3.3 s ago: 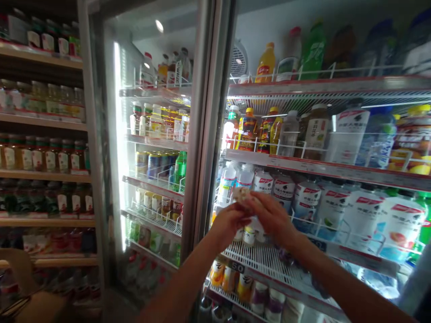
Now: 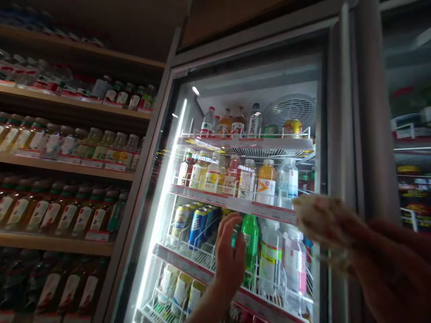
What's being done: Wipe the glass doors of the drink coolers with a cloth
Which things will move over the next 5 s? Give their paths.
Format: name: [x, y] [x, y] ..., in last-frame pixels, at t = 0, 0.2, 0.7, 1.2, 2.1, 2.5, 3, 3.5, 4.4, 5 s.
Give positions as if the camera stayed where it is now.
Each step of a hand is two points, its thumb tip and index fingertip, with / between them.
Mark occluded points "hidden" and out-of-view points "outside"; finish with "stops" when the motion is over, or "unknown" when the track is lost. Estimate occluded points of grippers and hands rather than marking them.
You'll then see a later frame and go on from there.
beige cleaning cloth: [325, 224] [276, 197] [217, 171] [192, 168] [231, 167] [180, 153] [184, 155] [174, 157] [176, 179] [153, 179]
left hand: [239, 236]/[242, 222] [269, 221]/[269, 197] [221, 184]/[223, 172] [199, 184]/[204, 170] [238, 190]/[241, 172] [192, 163]/[189, 150] [197, 167]/[195, 153] [187, 166]/[185, 153] [182, 195]/[185, 182] [164, 189]/[162, 177]
right hand: [336, 239]/[332, 217] [275, 213]/[268, 190] [311, 225]/[316, 198] [269, 211]/[273, 190] [269, 212]/[274, 191] [271, 211]/[275, 190] [276, 213]/[278, 191] [276, 214]/[278, 192] [277, 218]/[279, 195] [279, 220]/[282, 196]

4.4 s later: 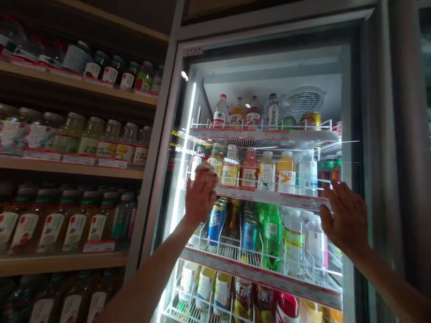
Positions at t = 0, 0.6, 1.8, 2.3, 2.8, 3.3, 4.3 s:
beige cleaning cloth: [205, 173] [174, 175] [288, 172] [273, 137] [256, 131] [283, 141] [355, 168]
left hand: [213, 191]/[215, 176] [188, 185]/[183, 172] [269, 197]/[264, 170] [215, 184]/[207, 166] [208, 188]/[204, 170] stops
right hand: [321, 206]/[323, 184] [322, 207]/[325, 185] [270, 191]/[279, 167] [267, 155]/[267, 133] [254, 146]/[258, 127] unknown

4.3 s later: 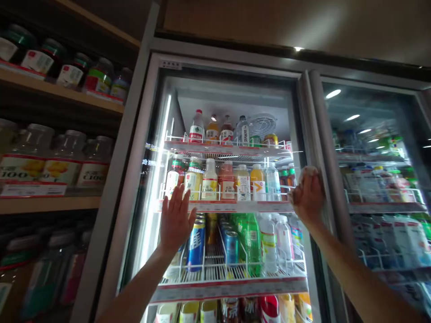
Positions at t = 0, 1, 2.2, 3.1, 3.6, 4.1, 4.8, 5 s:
beige cleaning cloth: [308, 178] [252, 222] [218, 228] [231, 224] [304, 227] [282, 244] outside [149, 285]
left hand: [194, 208]/[191, 189] [191, 223]/[189, 205] [165, 231]/[166, 211] [173, 249]/[174, 229] [210, 249]/[212, 231] [212, 276]/[216, 254] outside/[141, 308] outside/[122, 316]
right hand: [290, 185]/[301, 169] [252, 237]/[250, 221] [221, 249]/[215, 230] [231, 246]/[223, 229] [297, 246]/[301, 227] [278, 268]/[277, 249] outside [164, 318]/[144, 299]

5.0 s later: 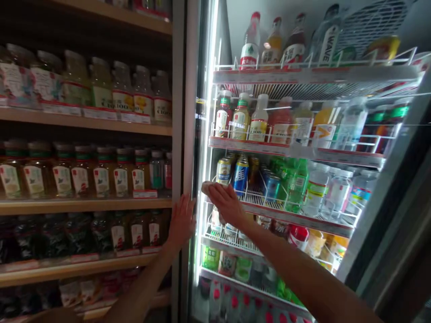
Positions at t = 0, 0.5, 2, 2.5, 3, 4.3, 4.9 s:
beige cleaning cloth: [209, 188] [214, 177] hidden [290, 194] [296, 184] hidden [335, 151]
left hand: [192, 214]/[195, 199] [197, 213]/[200, 198] [249, 194]/[253, 181] [249, 195]/[253, 181] [242, 184]/[244, 169] stops
right hand: [219, 208]/[207, 194] [222, 197]/[211, 184] unknown

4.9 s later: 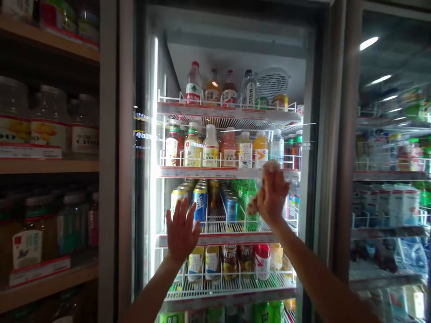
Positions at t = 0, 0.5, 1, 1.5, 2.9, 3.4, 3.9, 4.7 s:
beige cleaning cloth: [269, 174] [264, 175] [250, 173] [261, 169] [147, 161] [162, 152] [169, 141] [212, 146]
left hand: [197, 219]/[196, 204] [197, 220]/[196, 204] [189, 198]/[181, 181] unknown
right hand: [262, 188]/[266, 172] [258, 191]/[262, 175] [247, 190]/[248, 173] [254, 186]/[258, 170] [265, 186]/[268, 171] stops

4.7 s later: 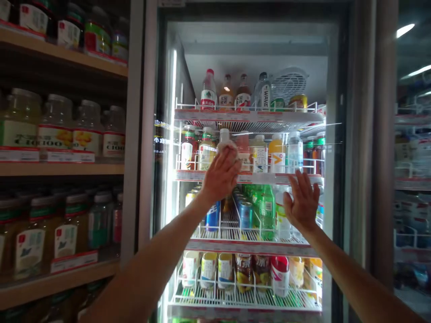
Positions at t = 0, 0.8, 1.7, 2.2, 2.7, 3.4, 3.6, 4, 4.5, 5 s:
beige cleaning cloth: [227, 150] [190, 140] [178, 149] [196, 169] [175, 164] [226, 203] [161, 172] [157, 188] [184, 204] [234, 220]
left hand: [233, 172]/[239, 160] [215, 159]/[213, 144] [203, 169]/[200, 153] [202, 177]/[199, 161] [202, 188]/[200, 171] [224, 224]/[234, 212] [191, 196]/[190, 179] [182, 214]/[182, 198] [197, 228]/[202, 214] [232, 244]/[240, 231]

